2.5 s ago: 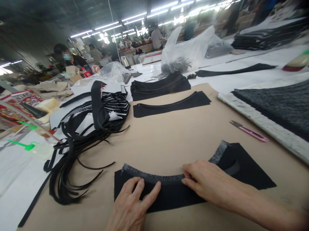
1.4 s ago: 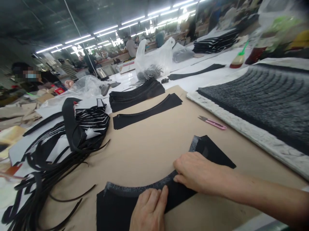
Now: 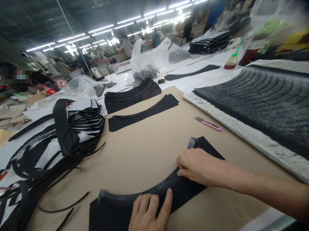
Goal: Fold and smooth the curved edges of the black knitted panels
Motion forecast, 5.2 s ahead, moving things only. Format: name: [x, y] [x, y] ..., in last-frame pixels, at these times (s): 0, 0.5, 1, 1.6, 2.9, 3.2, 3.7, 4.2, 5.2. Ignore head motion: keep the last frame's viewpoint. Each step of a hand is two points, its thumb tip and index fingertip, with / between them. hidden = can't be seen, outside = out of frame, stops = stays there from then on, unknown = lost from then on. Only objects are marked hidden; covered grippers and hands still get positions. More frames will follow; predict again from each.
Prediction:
black knitted panel with curved edge: [165, 196] [168, 196] [177, 191] [176, 189] [176, 184] [176, 184] [176, 184] [176, 185] [170, 194]
left hand: [159, 204]/[170, 190] [167, 195]/[175, 183] [178, 189]/[182, 175] [184, 185]/[184, 172] [189, 175]/[190, 165] [191, 176]/[192, 164] [191, 175]/[193, 162] [191, 176]/[192, 164] [189, 185]/[188, 175]
right hand: [182, 169]/[187, 172] [181, 171]/[187, 166] [194, 159]/[195, 157] [193, 156]/[193, 155] [196, 143]/[193, 143] [196, 143]/[194, 142] [197, 143]/[193, 142] [198, 144]/[196, 143] [190, 145]/[184, 141]

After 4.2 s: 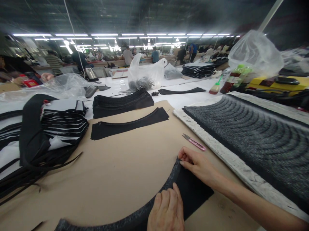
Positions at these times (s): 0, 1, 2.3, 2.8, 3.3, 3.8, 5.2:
black knitted panel with curved edge: [156, 212] [149, 224] outside outside outside outside outside
left hand: [174, 200]/[175, 185] [171, 214]/[170, 200] outside outside outside outside outside
right hand: [183, 163]/[181, 162] [176, 164]/[170, 159] unknown

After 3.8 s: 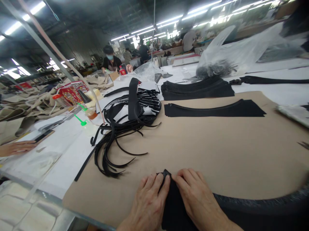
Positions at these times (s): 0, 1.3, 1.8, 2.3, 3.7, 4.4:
black knitted panel with curved edge: [229, 215] [225, 215] [224, 214] [224, 213] [251, 217] [254, 221]
left hand: [161, 189]/[170, 176] [153, 183]/[164, 174] [152, 183]/[163, 174] [150, 183]/[162, 174] [170, 182]/[179, 182] [176, 180]/[187, 187]
right hand: [182, 184]/[170, 179] [182, 189]/[167, 174] [181, 191]/[166, 173] [183, 197]/[166, 179] [189, 190]/[187, 188] [196, 191]/[189, 189]

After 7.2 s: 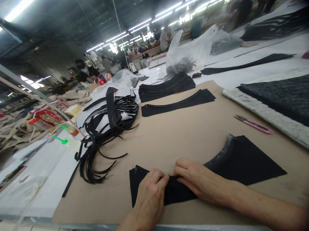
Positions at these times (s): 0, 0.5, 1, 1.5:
black knitted panel with curved edge: [199, 178] [199, 181] [198, 181] [197, 186]
left hand: [164, 181]/[171, 180] [160, 190]/[171, 172] [163, 197]/[173, 177] [154, 187]/[163, 177]
right hand: [180, 178]/[177, 183] [185, 179]/[178, 184] [185, 186]/[180, 187] [182, 183]/[175, 175]

